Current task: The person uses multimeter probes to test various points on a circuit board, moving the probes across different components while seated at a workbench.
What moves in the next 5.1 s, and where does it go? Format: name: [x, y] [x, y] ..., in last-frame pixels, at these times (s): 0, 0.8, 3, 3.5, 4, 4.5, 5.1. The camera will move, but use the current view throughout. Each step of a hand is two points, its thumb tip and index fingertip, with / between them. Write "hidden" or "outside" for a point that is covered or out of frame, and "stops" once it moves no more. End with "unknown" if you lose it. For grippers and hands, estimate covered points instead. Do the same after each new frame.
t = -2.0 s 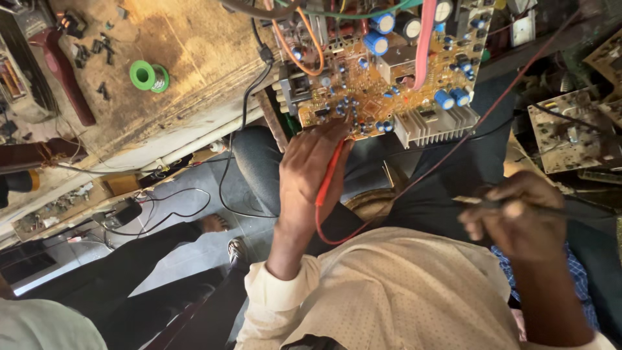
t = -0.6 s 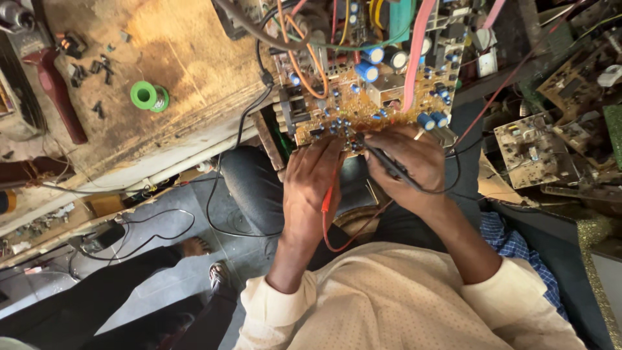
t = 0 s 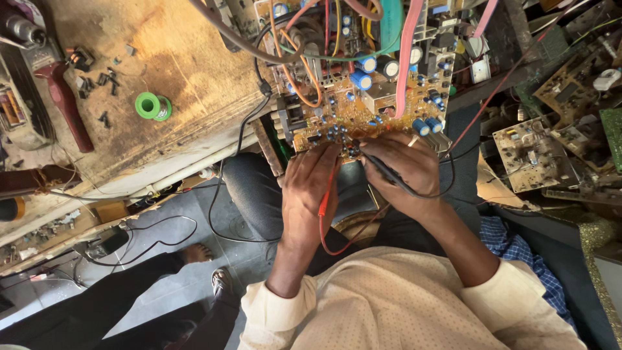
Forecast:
right hand: [365, 159]/[365, 145] [373, 156]/[371, 143] outside [368, 163]/[368, 148] [364, 156]/[363, 141] [364, 159]/[363, 146] [367, 154]/[367, 136]

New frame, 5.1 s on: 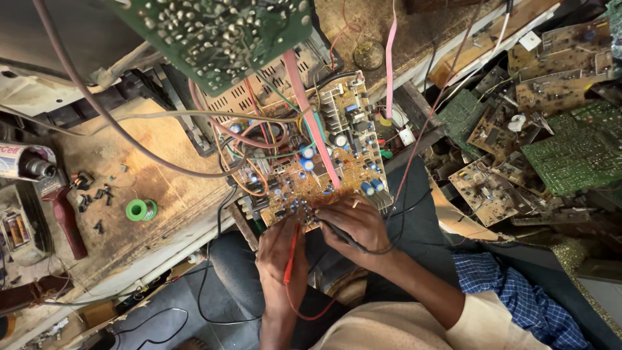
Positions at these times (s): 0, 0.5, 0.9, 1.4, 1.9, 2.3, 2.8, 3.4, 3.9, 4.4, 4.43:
red multimeter probe: [291, 259] [291, 257] [295, 255] [294, 260] [292, 260] [294, 257] [327, 289] [431, 220] [486, 182] [362, 241] [356, 239]
black multimeter probe: [340, 233] [337, 235] [342, 235] [336, 234] [339, 233] [342, 233] [344, 269] [390, 270] [406, 261] [299, 283] [293, 287]
left hand: [299, 231]/[295, 217] [298, 232]/[295, 218] [301, 230]/[296, 217] [299, 230]/[297, 217] [301, 230]/[297, 217] [301, 229]/[299, 215] [325, 266]/[317, 230] [377, 266]/[370, 247] [402, 261]/[393, 245] [313, 273]/[304, 233] [310, 268]/[301, 234]
right hand: [324, 224]/[319, 211] [321, 224]/[316, 214] [323, 224]/[318, 214] [322, 225]/[317, 213] [324, 227]/[318, 213] [326, 225]/[319, 211] [337, 267]/[329, 255] [411, 203]/[410, 201] [470, 165]/[475, 158] [342, 239]/[336, 219] [339, 236]/[333, 218]

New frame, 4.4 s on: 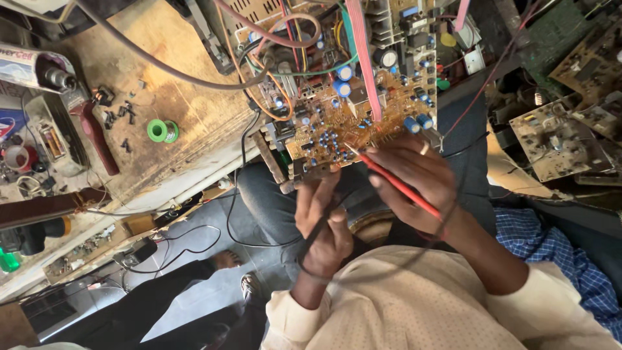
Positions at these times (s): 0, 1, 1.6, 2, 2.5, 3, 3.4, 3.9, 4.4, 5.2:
red multimeter probe: [397, 183] [379, 183] [381, 181] [379, 180] [383, 173] [382, 176] [382, 175] [382, 173] [387, 179] [383, 179]
black multimeter probe: [320, 225] [327, 205] [326, 205] [325, 204] [323, 190] [322, 193] [322, 194] [321, 191] [323, 199] [327, 198]
left hand: [340, 208]/[333, 171] [338, 173]/[332, 154] [336, 171]/[332, 153] [337, 168]/[332, 152] [330, 159]/[335, 142] [328, 166]/[334, 144] [327, 164]/[333, 145] [328, 166]/[333, 144] [327, 171]/[335, 153] [335, 168]/[338, 151]
right hand: [376, 178]/[373, 156] [353, 165]/[348, 149] [355, 164]/[349, 151] [354, 164]/[346, 151] [357, 155]/[351, 140] [355, 156]/[348, 143] [355, 158]/[347, 143] [354, 161]/[344, 146] [358, 164]/[350, 148] [357, 161]/[352, 146]

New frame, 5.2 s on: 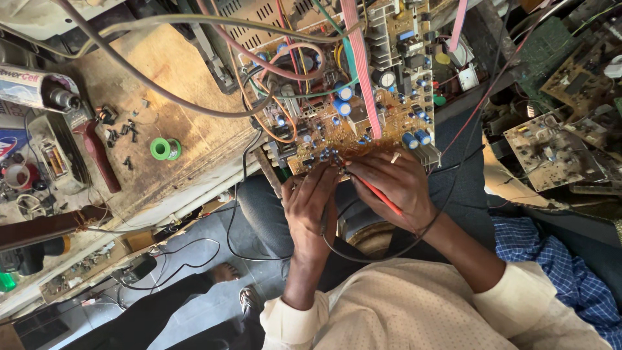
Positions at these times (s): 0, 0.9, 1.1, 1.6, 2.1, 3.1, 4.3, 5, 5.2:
red multimeter probe: [379, 194] [383, 192] [382, 192] [382, 191] [382, 191] [380, 191] [377, 169] [373, 162] [372, 160]
black multimeter probe: [325, 214] [324, 210] [324, 211] [324, 211] [325, 212] [325, 218] [341, 215] stops
right hand: [353, 176]/[348, 163] [357, 176]/[351, 162] [357, 177]/[351, 163] [358, 177]/[351, 162] [357, 177]/[350, 161] [354, 175]/[349, 163] [351, 170]/[347, 155] [347, 166]/[345, 150] [347, 163]/[345, 150]

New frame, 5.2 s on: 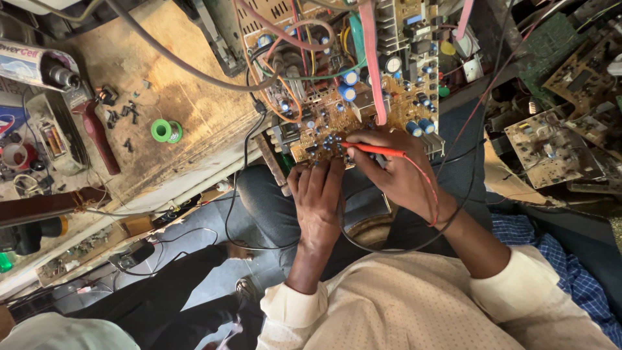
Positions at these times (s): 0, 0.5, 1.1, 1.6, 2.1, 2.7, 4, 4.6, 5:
red multimeter probe: [375, 150] [376, 145] [377, 145] [379, 149] [380, 151] [382, 152] [372, 165] stops

